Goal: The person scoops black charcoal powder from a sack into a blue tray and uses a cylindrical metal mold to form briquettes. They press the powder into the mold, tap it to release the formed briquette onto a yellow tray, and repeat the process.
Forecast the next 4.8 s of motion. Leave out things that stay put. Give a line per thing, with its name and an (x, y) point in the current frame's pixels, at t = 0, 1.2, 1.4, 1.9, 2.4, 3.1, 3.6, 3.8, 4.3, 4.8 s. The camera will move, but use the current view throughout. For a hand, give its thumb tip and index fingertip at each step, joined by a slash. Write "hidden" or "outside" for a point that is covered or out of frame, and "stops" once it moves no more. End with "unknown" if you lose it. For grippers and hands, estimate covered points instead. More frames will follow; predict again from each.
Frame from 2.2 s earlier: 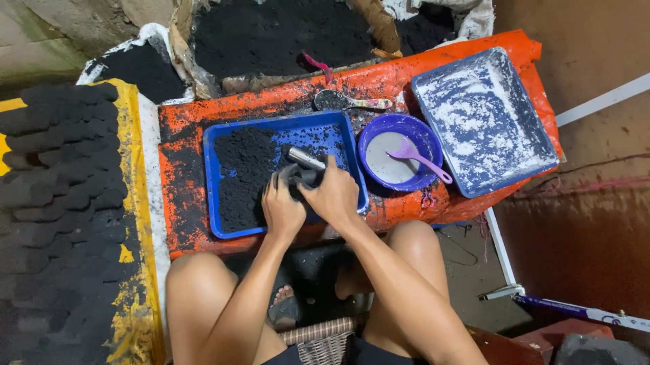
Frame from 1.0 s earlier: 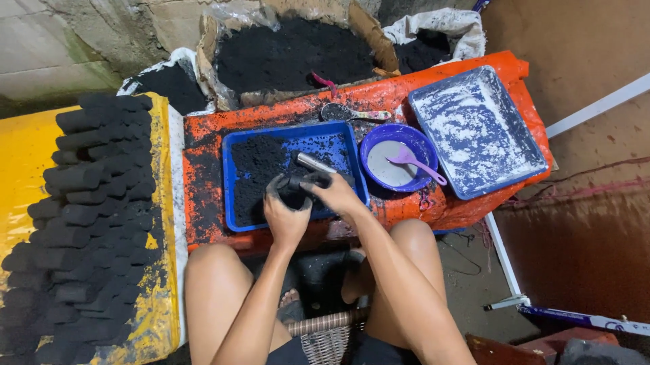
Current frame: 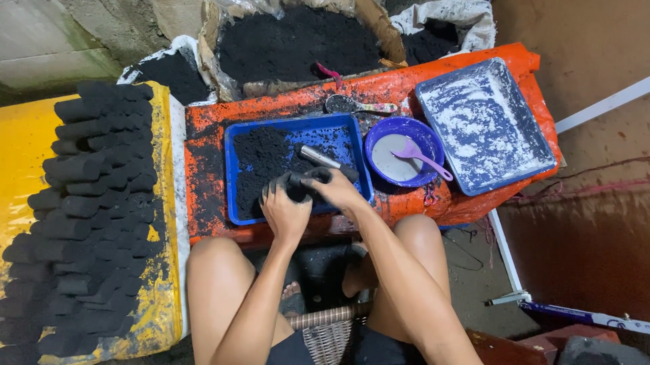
black charcoal briquette: (298, 185) (244, 183) (194, 177) (9, 212) (49, 207) (59, 200) (59, 200) (20, 208) (9, 297) (50, 290)
left hand: (304, 189)/(291, 180) (259, 190)/(233, 183) (219, 172)/(182, 173) (36, 206)/(26, 213) (76, 197)/(52, 207) (85, 192)/(60, 203) (85, 197)/(58, 203) (53, 201)/(33, 208) (40, 286)/(16, 297) (78, 280)/(49, 289)
right hand: (300, 177)/(302, 177) (329, 188)/(334, 181) (331, 188)/(337, 179) (328, 195)/(338, 180) (331, 196)/(340, 180) (329, 195)/(339, 179) (329, 195)/(339, 180) (332, 196)/(337, 179) (330, 198)/(338, 181) (341, 199)/(344, 184)

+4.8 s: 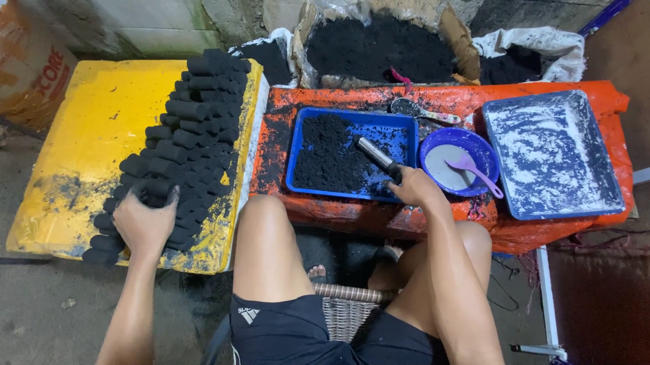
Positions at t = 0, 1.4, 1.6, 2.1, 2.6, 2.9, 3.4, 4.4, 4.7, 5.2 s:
cylindrical metal mold: (374, 153) (376, 152) (376, 152) (376, 152) (377, 152) (375, 151) (376, 152) (367, 150) (364, 150) (354, 142)
black plunger rod: (395, 171) (396, 170) (396, 170) (397, 171) (397, 171) (397, 170) (398, 170) (385, 166) (381, 164) (369, 149)
black charcoal briquette: (156, 188) (160, 186) (158, 186) (158, 185) (146, 162) (161, 153) (170, 142) (170, 142) hidden hidden
left hand: (176, 187)/(155, 188) (179, 185)/(156, 184) (175, 186)/(153, 185) (173, 186)/(150, 181) (162, 161)/(146, 164) (176, 155)/(152, 158) (172, 158)/(157, 151) (326, 162)/(324, 150) (340, 169)/(343, 148) (355, 161)/(363, 142)
right hand: (387, 184)/(393, 173) (387, 180)/(395, 167) (387, 181)/(394, 168) (388, 180)/(394, 168) (389, 180)/(395, 169) (390, 180)/(398, 166) (391, 183)/(397, 171) (381, 175)/(390, 157) (382, 178)/(390, 156) (370, 158)/(376, 146)

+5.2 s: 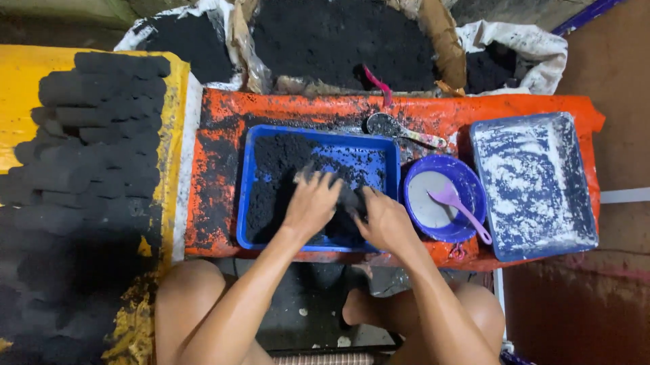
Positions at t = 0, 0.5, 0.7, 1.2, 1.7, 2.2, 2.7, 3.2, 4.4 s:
cylindrical metal mold: (330, 186) (311, 191) (312, 189) (306, 191) (309, 216) (322, 195) (319, 209) (316, 209) (318, 202)
black plunger rod: (352, 203) (364, 204) (369, 204) (364, 204) (372, 215) (385, 196) (384, 208) (392, 205) (377, 183)
left hand: (330, 204)/(341, 181) (316, 201)/(326, 182) (316, 202)/(325, 180) (310, 203)/(316, 190) (322, 237)/(320, 236) (327, 193)/(336, 184) (330, 228)/(331, 227) (331, 229)/(332, 227) (332, 194)/(334, 199)
right hand: (355, 217)/(361, 196) (379, 220)/(382, 208) (395, 210)/(400, 216) (397, 209)/(396, 211) (413, 204)/(409, 208) (432, 185)/(424, 187) (443, 189)/(427, 200) (451, 186)/(437, 194) (393, 200)/(405, 197)

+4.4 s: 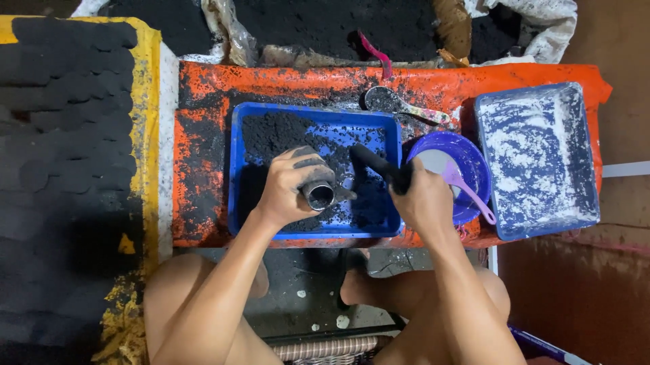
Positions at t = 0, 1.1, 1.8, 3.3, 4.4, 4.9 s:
cylindrical metal mold: (316, 191) (306, 194) (313, 183) (299, 209) (306, 175) (301, 188)
left hand: (331, 181)/(334, 186) (324, 216)/(324, 208) (314, 180)/(326, 180) (312, 238)/(305, 227) (312, 179)/(305, 182) (302, 199)/(302, 198)
right hand: (395, 183)/(409, 179) (350, 211)/(329, 198) (336, 214)/(326, 198) (343, 220)/(319, 210) (328, 200)/(330, 198) (338, 207)/(325, 190)

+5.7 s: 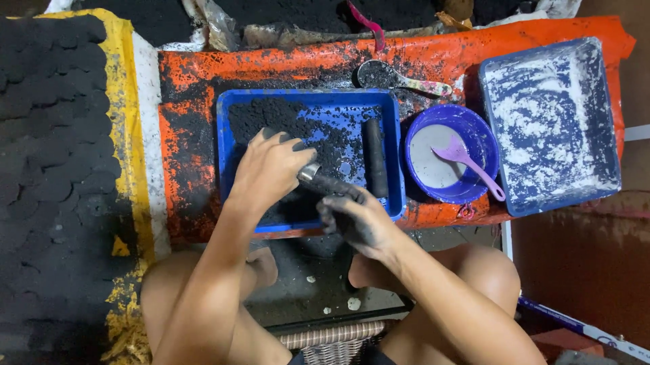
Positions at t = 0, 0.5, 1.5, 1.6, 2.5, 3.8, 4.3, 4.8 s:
cylindrical metal mold: (292, 163) (294, 180) (303, 182) (303, 192) (290, 175) (290, 135) (284, 153) (283, 157)
left hand: (290, 167)/(306, 163) (305, 199)/(298, 198) (313, 202)/(312, 196) (317, 217)/(308, 212) (288, 189)/(301, 180) (316, 136)/(308, 126) (276, 114)/(283, 133) (284, 129)/(279, 144)
right hand: (327, 198)/(320, 191) (333, 198)/(317, 187) (338, 205)/(321, 185) (349, 204)/(323, 194) (315, 203)/(308, 199) (325, 179)/(328, 180) (330, 199)/(315, 176) (298, 231)/(290, 196)

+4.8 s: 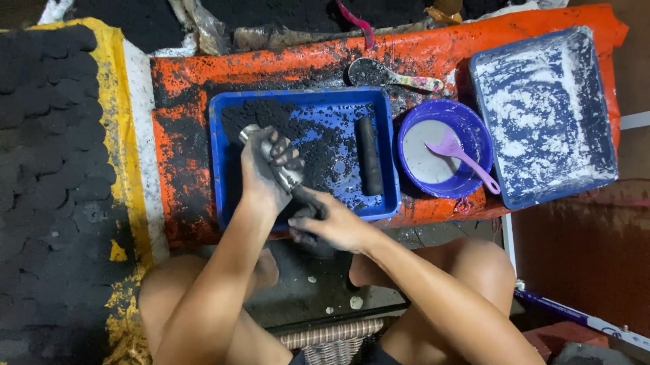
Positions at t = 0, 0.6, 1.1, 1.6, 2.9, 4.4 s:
cylindrical metal mold: (272, 158) (294, 162) (304, 167) (291, 160) (301, 146) (276, 180)
left hand: (273, 131)/(268, 146) (293, 129)/(296, 146) (293, 136)/(304, 160) (268, 135)/(291, 150) (319, 154)/(306, 133) (273, 191)/(273, 189)
right hand: (289, 231)/(282, 197) (317, 200)/(308, 185) (313, 187)/(314, 185) (313, 189)/(306, 179) (338, 159)/(333, 151) (313, 208)/(297, 188)

